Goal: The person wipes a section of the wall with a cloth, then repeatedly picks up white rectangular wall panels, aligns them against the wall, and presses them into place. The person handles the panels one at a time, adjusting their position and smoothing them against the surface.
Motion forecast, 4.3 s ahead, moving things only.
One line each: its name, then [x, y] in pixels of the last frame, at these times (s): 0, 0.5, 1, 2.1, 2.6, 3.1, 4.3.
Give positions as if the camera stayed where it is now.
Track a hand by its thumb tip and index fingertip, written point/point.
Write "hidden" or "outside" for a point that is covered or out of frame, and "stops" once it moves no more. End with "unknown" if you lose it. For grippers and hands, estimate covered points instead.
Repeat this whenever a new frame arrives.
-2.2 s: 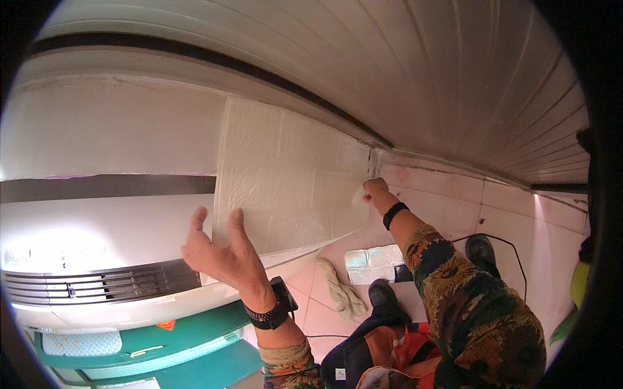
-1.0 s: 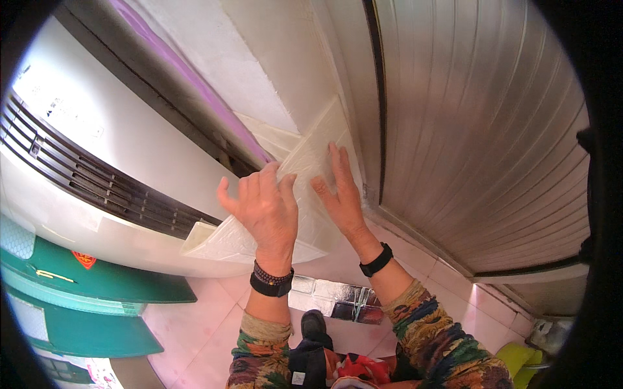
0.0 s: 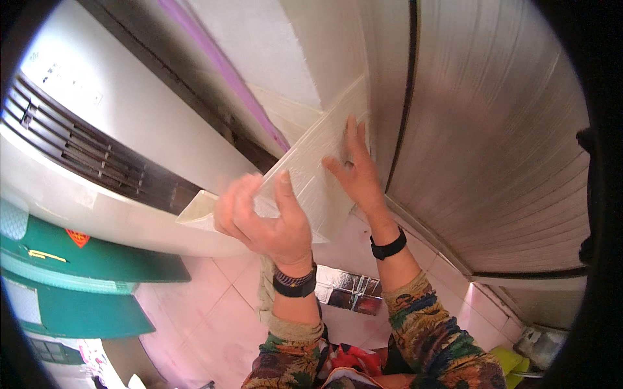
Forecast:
large folded white wall panel: [307, 175] [287, 188] [289, 145] [301, 132] [301, 126] [298, 129] [299, 135]
left hand: [283, 175]/[259, 180] [338, 200]/[307, 188] [338, 173]/[313, 140] [339, 158]/[322, 155] [336, 149]/[316, 148] [342, 141]/[319, 142] [344, 150]/[318, 146]
right hand: [321, 159]/[353, 116] [330, 155]/[358, 114] [336, 147]/[365, 111] [347, 137]/[380, 102] [346, 140]/[380, 106] [345, 140]/[379, 106] [341, 143]/[377, 109]

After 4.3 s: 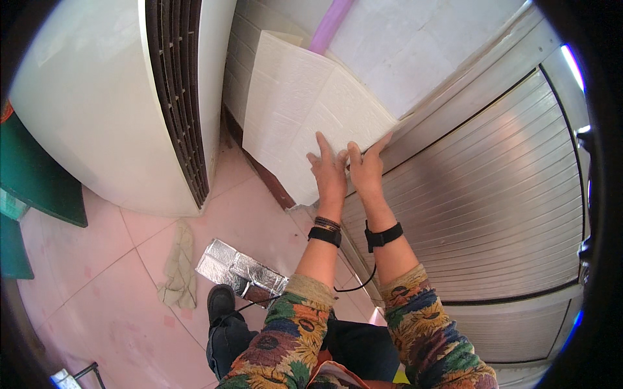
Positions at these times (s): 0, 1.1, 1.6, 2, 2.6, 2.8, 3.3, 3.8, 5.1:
large folded white wall panel: [310, 117] [310, 124] [282, 178] [306, 215] [384, 263] [397, 257] [380, 192] [178, 237] [118, 285]
left hand: [344, 152]/[316, 136] [336, 158]/[297, 154] [281, 185]/[267, 185] [258, 191]/[248, 181] [374, 323]/[389, 270] [378, 302]/[382, 266] [380, 218]/[353, 187] [135, 253]/[130, 232] [218, 266]/[215, 239]
right hand: [351, 146]/[390, 136] [383, 169]/[392, 150] [351, 212]/[350, 205] [402, 235]/[394, 234] [433, 239]/[424, 236] [429, 233]/[419, 229] [393, 252]/[403, 214] [353, 250]/[352, 232] [276, 271]/[280, 261]

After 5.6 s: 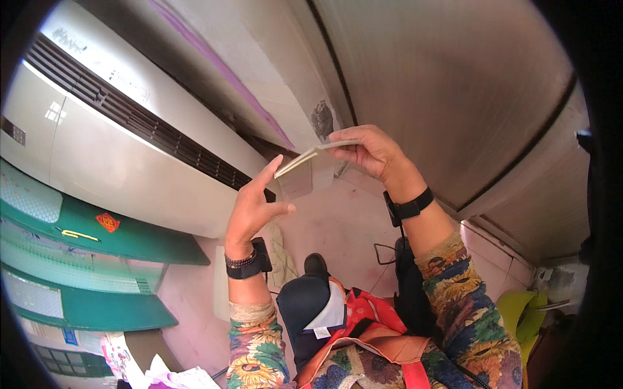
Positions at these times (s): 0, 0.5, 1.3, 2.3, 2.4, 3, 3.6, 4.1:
small foil-backed white wall panel: [313, 156] [324, 150] [319, 152] [341, 159] [340, 159] [358, 162] [311, 129] [305, 119]
left hand: [289, 203]/[281, 165] [275, 161]/[277, 158] [315, 164]/[313, 160] [316, 174]/[316, 170] [316, 174]/[317, 170] [334, 182]/[332, 184] [292, 161]/[293, 169] [290, 154]/[291, 160]
right hand: [338, 133]/[329, 132] [364, 141]/[362, 139] [363, 144]/[360, 145] [380, 149]/[382, 145] [381, 149]/[383, 145] [391, 150]/[390, 151] [335, 139]/[342, 119] [312, 136]/[324, 113]

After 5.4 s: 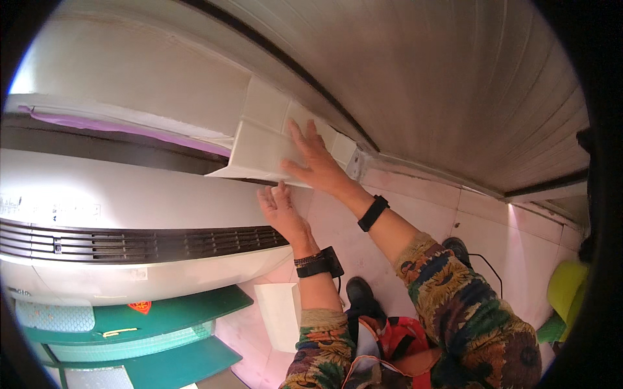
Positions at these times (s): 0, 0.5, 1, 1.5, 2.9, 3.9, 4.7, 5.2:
small foil-backed white wall panel: [277, 141] [274, 140] [276, 140] [276, 130] [283, 137] [279, 139] [282, 124] [291, 132]
left hand: [274, 189]/[262, 188] [286, 171]/[248, 167] [279, 163]/[246, 163] [283, 152]/[273, 150] [292, 147]/[237, 156] [293, 147]/[238, 160] [313, 141]/[266, 139] [291, 159]/[279, 162]
right hand: [283, 164]/[294, 122] [288, 163]/[298, 118] [295, 159]/[304, 113] [303, 157]/[306, 113] [312, 172]/[321, 145] [332, 165]/[346, 153] [313, 154]/[315, 116] [310, 152]/[317, 113]

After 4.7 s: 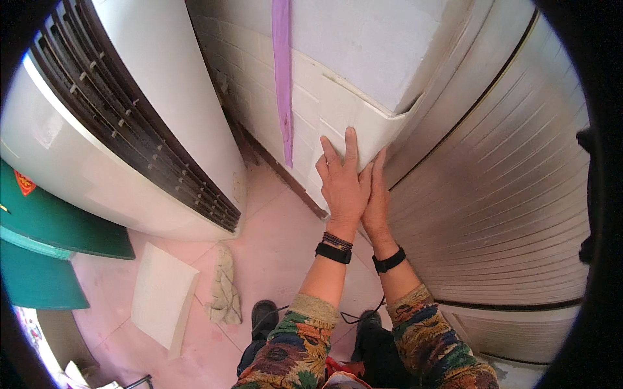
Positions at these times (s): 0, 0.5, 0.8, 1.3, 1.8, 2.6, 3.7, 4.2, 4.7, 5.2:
small foil-backed white wall panel: [358, 131] [355, 143] [355, 140] [355, 143] [346, 149] [349, 152] [381, 167] [347, 158] [346, 156] [385, 192]
left hand: [368, 167]/[343, 130] [331, 162]/[313, 154] [328, 155]/[317, 155] [337, 150]/[297, 126] [343, 148]/[284, 119] [339, 148]/[297, 108] [370, 231]/[386, 193] [330, 147]/[323, 137] [317, 139]/[307, 129] [338, 178]/[319, 157]
right hand: [356, 176]/[383, 151] [360, 173]/[387, 150] [359, 176]/[388, 147] [354, 177]/[381, 151] [349, 176]/[381, 147] [348, 177]/[380, 148] [350, 185]/[364, 155] [352, 174]/[375, 146] [352, 174]/[376, 146] [421, 171]/[415, 155]

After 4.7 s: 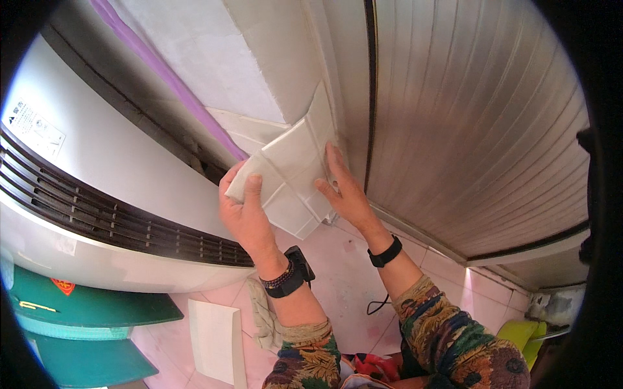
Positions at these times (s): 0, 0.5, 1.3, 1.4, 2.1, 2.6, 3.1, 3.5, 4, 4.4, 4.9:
small foil-backed white wall panel: [297, 170] [316, 198] [368, 268] [371, 264] [382, 263] [423, 230] [434, 207] [416, 216] [397, 232] [430, 195] [425, 192]
left hand: [255, 173]/[246, 167] [256, 209]/[242, 197] [313, 273]/[305, 253] [320, 274]/[315, 254] [327, 271]/[330, 245] [391, 262]/[389, 245] [387, 255]/[381, 240] [371, 243]/[366, 233] [350, 243]/[351, 235] [336, 241]/[330, 224] [311, 221]/[303, 205]
right hand: [316, 181]/[330, 144] [371, 152]/[368, 136] [437, 200]/[428, 195] [442, 198]/[433, 193] [451, 195]/[438, 184] [466, 195]/[461, 182] [463, 196]/[466, 192] [457, 207]/[454, 206] [448, 210]/[444, 213] [478, 185]/[471, 192] [463, 184]/[458, 193]

